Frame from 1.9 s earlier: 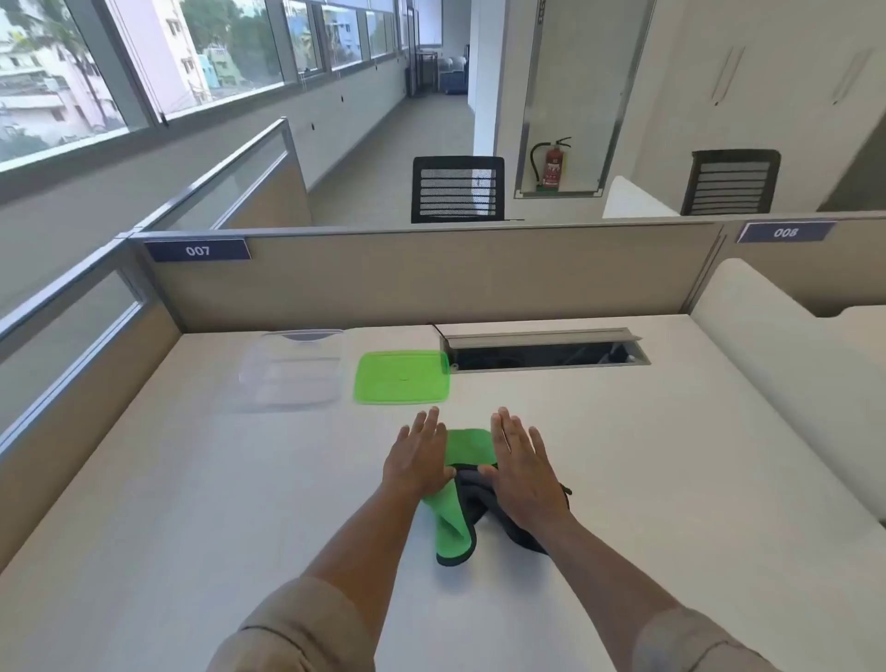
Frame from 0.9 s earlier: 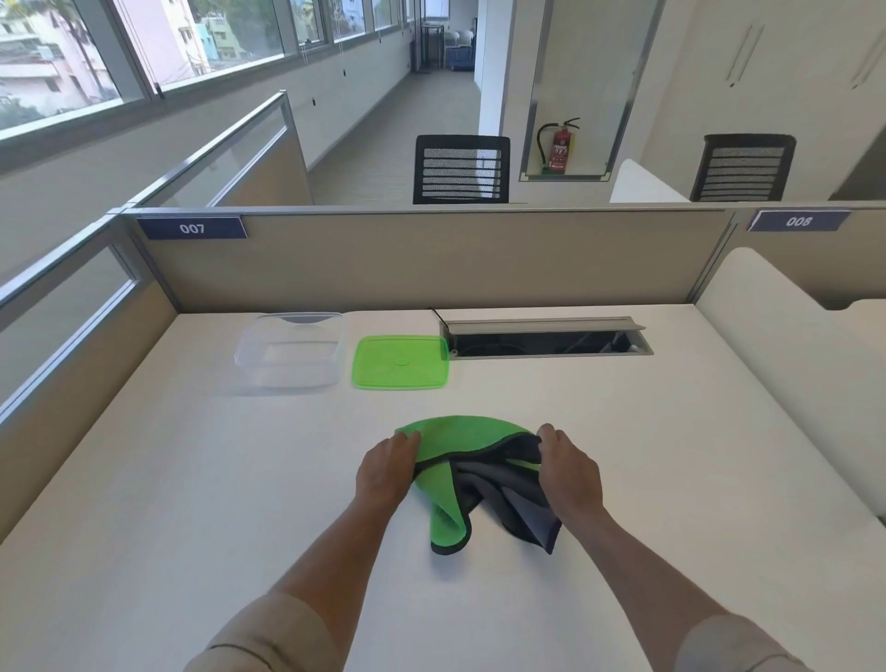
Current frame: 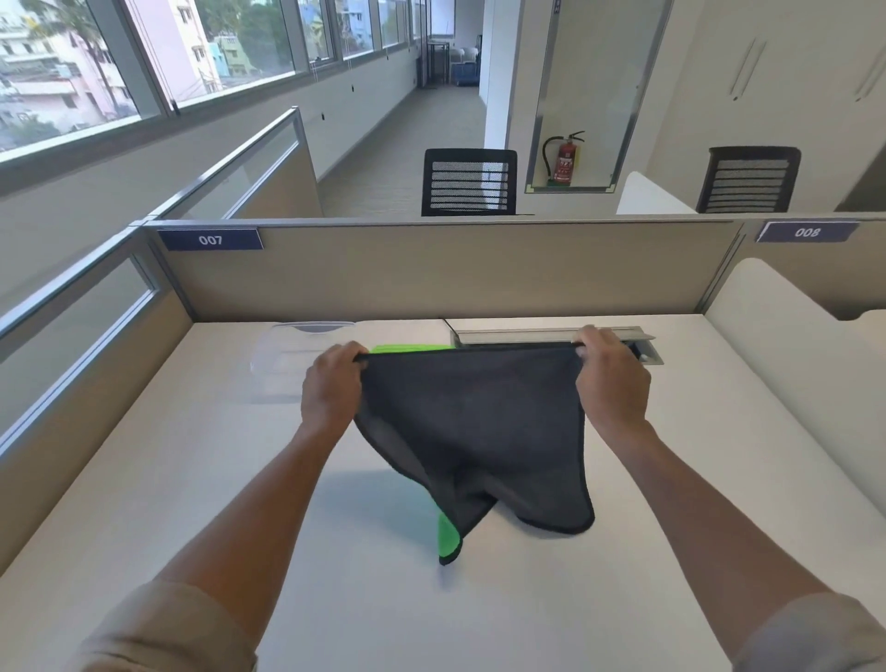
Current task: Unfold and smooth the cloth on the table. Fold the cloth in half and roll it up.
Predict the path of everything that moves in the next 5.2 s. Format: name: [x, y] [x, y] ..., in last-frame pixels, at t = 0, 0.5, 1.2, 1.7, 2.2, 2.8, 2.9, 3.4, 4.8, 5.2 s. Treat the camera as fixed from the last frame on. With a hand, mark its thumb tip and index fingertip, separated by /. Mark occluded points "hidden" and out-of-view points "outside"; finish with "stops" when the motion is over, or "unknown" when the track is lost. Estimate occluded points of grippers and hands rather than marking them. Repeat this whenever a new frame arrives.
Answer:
grey and green cloth: [479, 432] [465, 358] [449, 498] [447, 480] [448, 473] [456, 474] [451, 477] [445, 474] [491, 481] [510, 486]
left hand: [355, 359]/[365, 357] [328, 295]/[331, 290] [327, 478]/[338, 471] [345, 432]/[344, 427] [344, 428]/[341, 418] [360, 438]/[349, 436] [362, 442]/[345, 443] [351, 445]/[343, 442] [518, 411]/[508, 399] [537, 431]/[534, 425]
right hand: [598, 354]/[585, 346] [627, 294]/[613, 286] [582, 500]/[575, 496] [559, 441]/[561, 430] [551, 429]/[561, 414] [379, 486]/[384, 464] [344, 512]/[355, 484] [338, 514]/[337, 506] [521, 486]/[524, 490] [557, 512]/[558, 520]

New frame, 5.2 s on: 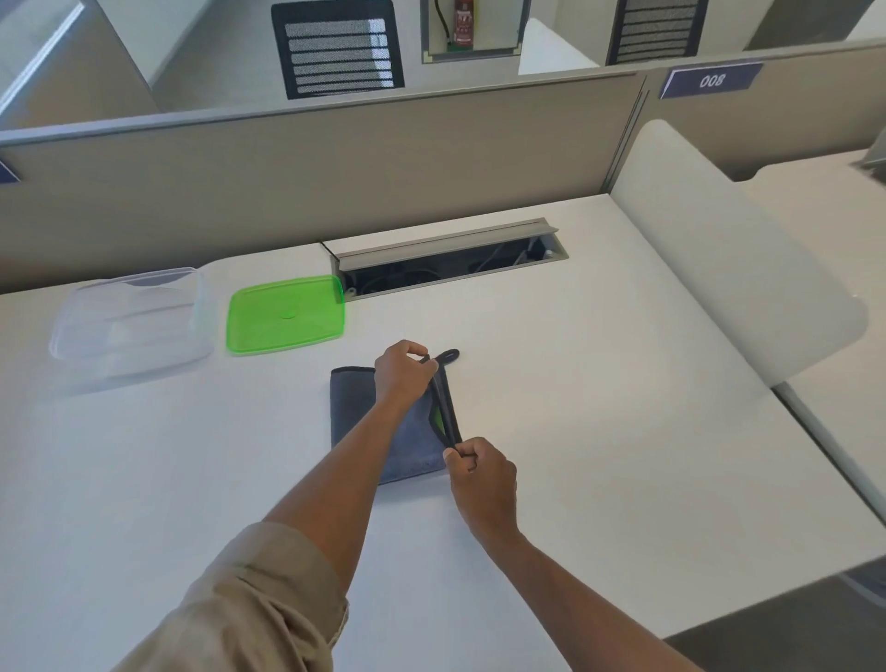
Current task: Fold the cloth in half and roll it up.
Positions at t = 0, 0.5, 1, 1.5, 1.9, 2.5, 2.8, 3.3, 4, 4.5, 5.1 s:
grey and green cloth: [406, 432] [415, 431] [395, 419] [394, 420] [392, 421] [391, 412] [393, 396] [395, 390] [399, 394] [397, 393] [391, 399]
left hand: [431, 363]/[428, 357] [423, 368]/[434, 368] [384, 488]/[378, 453] [348, 495]/[365, 475] [345, 474]/[354, 469] [330, 439]/[329, 435] [328, 392]/[327, 401] [334, 386]/[331, 403] [342, 400]/[365, 387] [347, 397]/[325, 393] [338, 390]/[336, 405]
right hand: [454, 452]/[455, 462] [465, 461]/[476, 424] [462, 481]/[449, 444] [471, 467]/[450, 443] [465, 461]/[450, 446] [447, 413]/[448, 411] [448, 374]/[450, 373] [443, 356]/[453, 356] [439, 372]/[434, 375] [443, 378]/[453, 366] [431, 378]/[455, 377]

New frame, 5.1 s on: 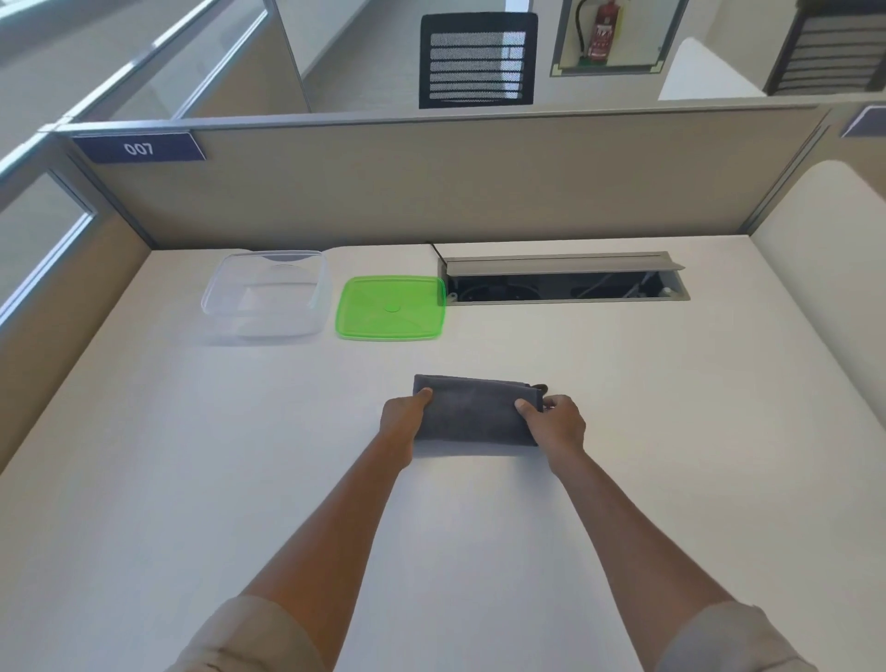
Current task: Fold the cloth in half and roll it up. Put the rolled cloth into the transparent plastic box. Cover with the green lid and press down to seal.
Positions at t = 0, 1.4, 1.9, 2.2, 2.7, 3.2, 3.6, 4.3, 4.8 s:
grey and green cloth: [476, 412] [278, 312] [260, 266] [262, 275] [268, 288] [267, 283] [276, 290] [260, 288] [260, 288]
left hand: [428, 391]/[422, 404] [216, 298]/[229, 321] [206, 254]/[206, 250] [210, 262]/[207, 258] [218, 272]/[229, 266] [263, 295]/[275, 289] [268, 307]/[278, 294] [316, 323]/[326, 303] [332, 331]/[346, 329]
right hand: [521, 400]/[544, 403] [327, 297]/[345, 285] [300, 255]/[302, 251] [298, 259]/[302, 251] [311, 263]/[304, 255] [292, 291]/[286, 293] [300, 300]/[299, 299] [363, 294]/[349, 279] [436, 330]/[419, 320]

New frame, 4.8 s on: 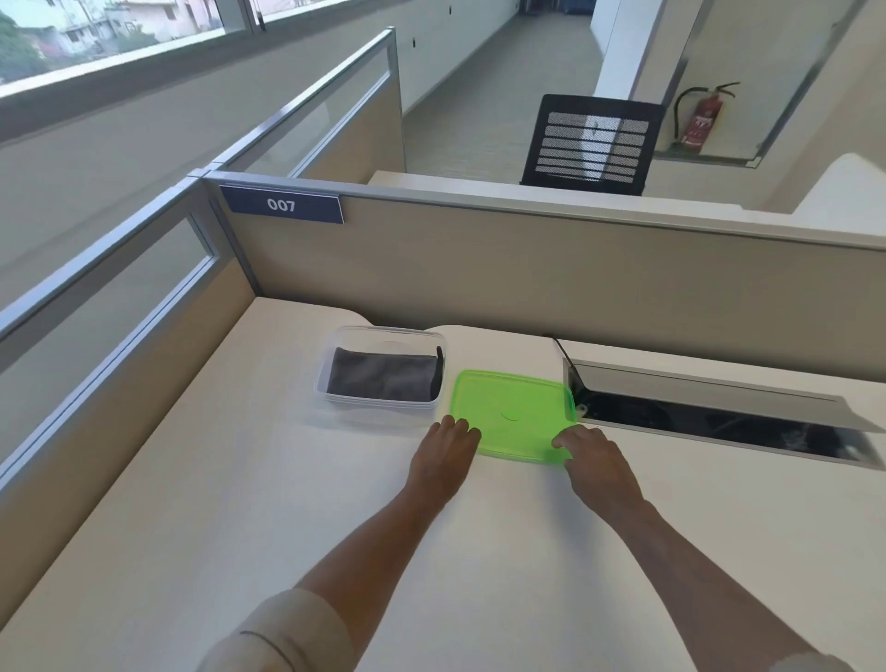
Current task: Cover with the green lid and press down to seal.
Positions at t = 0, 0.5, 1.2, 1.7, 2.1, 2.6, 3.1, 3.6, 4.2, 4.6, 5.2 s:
green plastic lid: [512, 416] [527, 430] [470, 403] [371, 368] [373, 361] [379, 360] [377, 362] [379, 362] stops
left hand: [457, 443]/[470, 440] [459, 455]/[473, 456] [411, 413]/[387, 357] [323, 362]/[312, 343] [329, 353]/[321, 337] [334, 355]/[323, 338] [336, 354]/[327, 325] [336, 353]/[327, 321] [338, 353]/[325, 321] [338, 351]/[326, 322] [384, 351]/[373, 321]
right hand: [577, 461]/[554, 442] [609, 465]/[585, 440] [540, 397]/[552, 366] [434, 365]/[445, 342] [425, 360]/[445, 340] [431, 362]/[443, 339] [428, 362]/[445, 334] [430, 363]/[446, 334] [430, 362]/[446, 333] [429, 362]/[444, 333] [404, 354]/[420, 325]

